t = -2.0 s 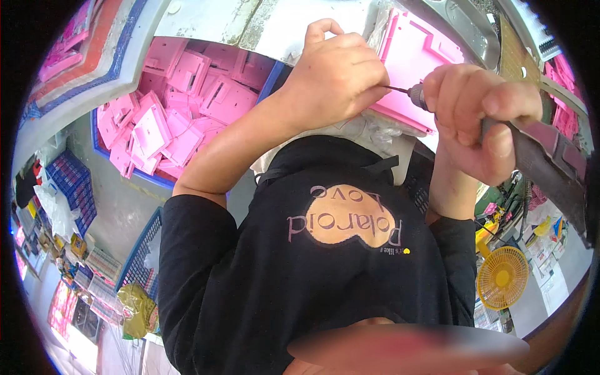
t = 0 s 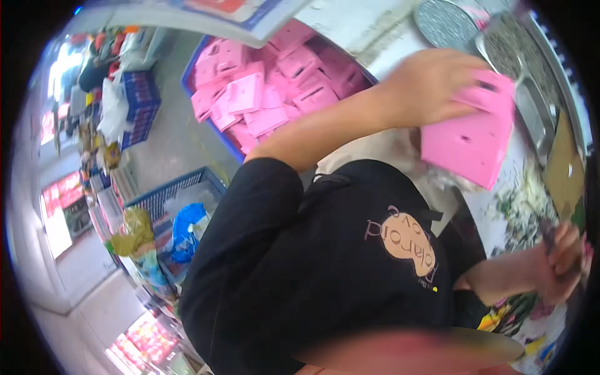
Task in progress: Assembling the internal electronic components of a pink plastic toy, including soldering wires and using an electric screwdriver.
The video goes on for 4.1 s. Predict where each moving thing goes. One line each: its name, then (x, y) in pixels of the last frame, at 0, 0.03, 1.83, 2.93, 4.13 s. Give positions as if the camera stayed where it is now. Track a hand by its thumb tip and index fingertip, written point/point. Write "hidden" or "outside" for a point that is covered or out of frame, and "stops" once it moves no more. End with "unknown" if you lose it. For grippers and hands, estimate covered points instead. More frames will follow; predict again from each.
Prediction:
closed pink toy casing: (469, 131) (448, 115) hidden hidden hidden
open pink toy shell with circuit board and wires: hidden hidden outside (472, 132) (482, 134)
left hand: (465, 108)/(473, 85) (431, 97)/(434, 71) outside (425, 159)/(445, 151) (466, 148)/(475, 157)
right hand: (574, 275)/(575, 266) (573, 277)/(576, 267) (536, 126)/(508, 93) (505, 128)/(521, 124) (471, 183)/(487, 165)

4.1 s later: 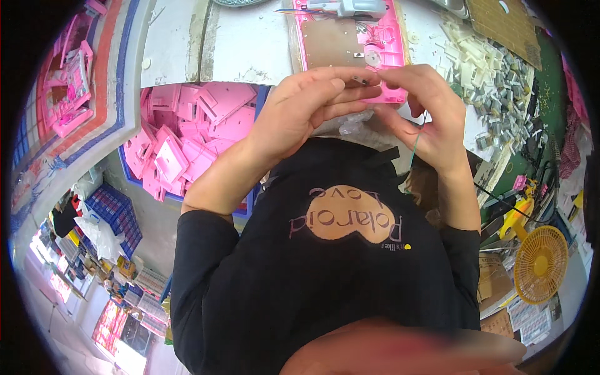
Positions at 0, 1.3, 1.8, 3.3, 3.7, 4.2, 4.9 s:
left hand: (339, 77)/(368, 72) (368, 112)/(392, 100) (347, 133)/(362, 123) (322, 112)/(318, 98) (320, 112)/(317, 99) (355, 64)/(352, 51) (378, 49)/(376, 43)
right hand: (383, 105)/(379, 73) (431, 120)/(432, 90) (370, 166)/(357, 110) (398, 45)/(395, 35) (399, 80)/(390, 67) (385, 48)/(393, 43) (385, 51)/(391, 51)

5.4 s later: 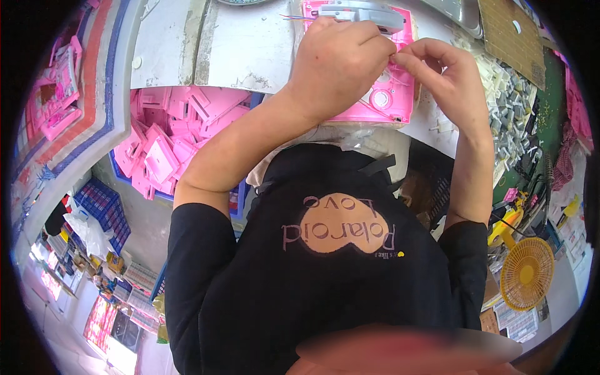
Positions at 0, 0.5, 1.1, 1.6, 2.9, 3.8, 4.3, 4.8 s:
left hand: (384, 57)/(383, 53) (383, 58)/(379, 52) (374, 60)/(373, 51) (368, 72)/(372, 60) (367, 75)/(362, 57) (359, 106)/(379, 93) (349, 107)/(367, 99) (359, 91)/(380, 78)
right hand: (397, 62)/(400, 57) (393, 64)/(399, 52) (396, 57)/(395, 45) (388, 56)/(382, 43) (399, 68)/(406, 64) (496, 44)/(496, 36) unknown

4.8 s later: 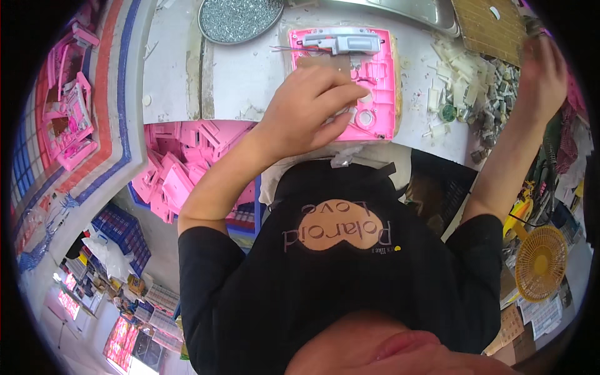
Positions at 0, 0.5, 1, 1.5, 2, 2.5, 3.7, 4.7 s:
small white plastic button piece: hidden hidden hidden hidden hidden (447, 96) (409, 130) (368, 95)
left hand: (346, 111)/(362, 96) (359, 78)/(356, 75) (329, 92)/(331, 77) outside outside outside (383, 115)/(385, 124) (358, 74)/(354, 71)

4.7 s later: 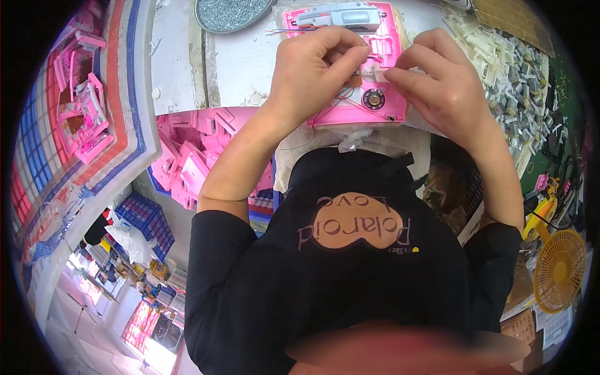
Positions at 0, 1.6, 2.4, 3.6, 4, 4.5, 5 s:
small gray plastic button piece: hidden (497, 97) (509, 135) (470, 94) (477, 96) (407, 98) (397, 109)
left hand: (364, 52)/(361, 49) (482, 95)/(479, 79) (532, 34)/(521, 21) (533, 49)/(523, 36) (402, 121)/(408, 106) (392, 118)/(390, 84) (381, 114)/(387, 106)
right hand: (404, 87)/(392, 69) (491, 105)/(505, 92) (503, 141)/(509, 124) (471, 106)/(468, 84) (468, 111)/(468, 77) (407, 114)/(395, 78) (403, 110)/(394, 76)

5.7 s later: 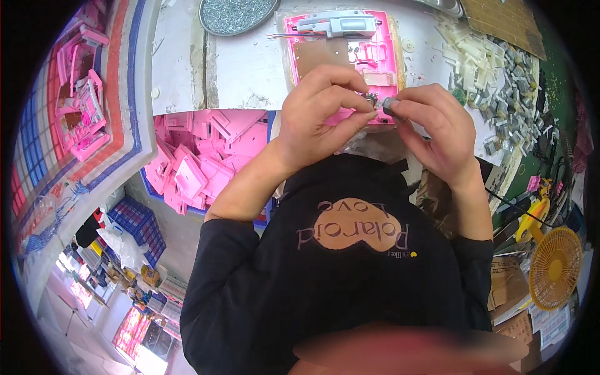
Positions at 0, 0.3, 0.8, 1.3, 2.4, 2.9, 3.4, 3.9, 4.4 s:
small gray plastic button piece: (390, 106) (427, 81) (382, 51) (379, 51) hidden hidden hidden hidden hidden
left hand: (366, 113)/(366, 100) (368, 77)/(368, 56) (330, 75)/(325, 59) (334, 83)/(334, 81) (319, 81)/(315, 77) (316, 73)/(307, 72) (301, 50)/(290, 45) (352, 48)/(345, 44) (357, 54)/(345, 30)
right hand: (401, 121)/(397, 104) (427, 91)/(431, 70) (389, 60)/(387, 39) (388, 59)/(383, 40) (333, 52)/(316, 48) (371, 44)/(369, 35) (369, 50)/(365, 39) (370, 42)/(368, 32) (365, 48)/(361, 34)

